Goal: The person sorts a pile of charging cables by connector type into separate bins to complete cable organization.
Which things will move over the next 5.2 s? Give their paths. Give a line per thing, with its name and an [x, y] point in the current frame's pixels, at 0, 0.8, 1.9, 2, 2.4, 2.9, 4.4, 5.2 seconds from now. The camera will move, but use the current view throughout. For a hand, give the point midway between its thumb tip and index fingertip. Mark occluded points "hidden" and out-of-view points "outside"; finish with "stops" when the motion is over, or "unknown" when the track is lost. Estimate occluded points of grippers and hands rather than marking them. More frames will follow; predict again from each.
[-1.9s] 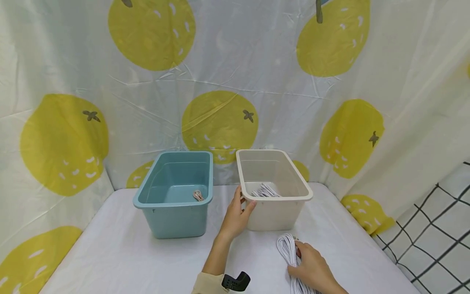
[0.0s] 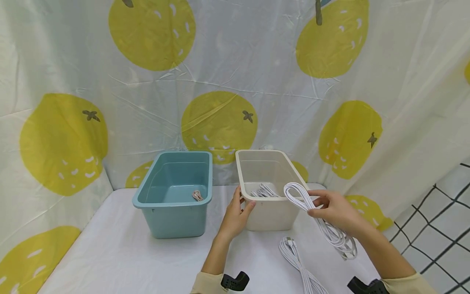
coiled white charging cable: [319, 218] [300, 185] [282, 176] [268, 190] stops
right hand: [312, 205] [295, 174] [287, 163] [287, 163] [285, 166] [285, 169] [301, 211] [304, 248]

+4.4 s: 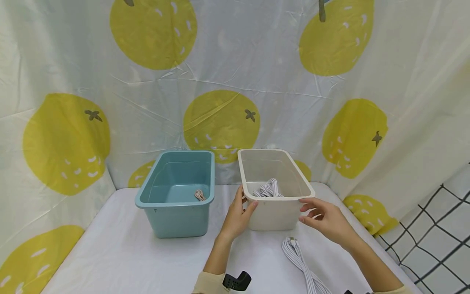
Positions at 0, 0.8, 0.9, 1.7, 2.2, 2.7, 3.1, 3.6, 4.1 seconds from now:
coiled white charging cable: [306, 270] [306, 270] [306, 270] [306, 268] [312, 259] [313, 247] [318, 223] [303, 194] [287, 172]
right hand: [305, 211] [308, 248] [307, 253] [306, 265] [309, 256] [309, 242] [313, 218] [301, 189] [286, 169]

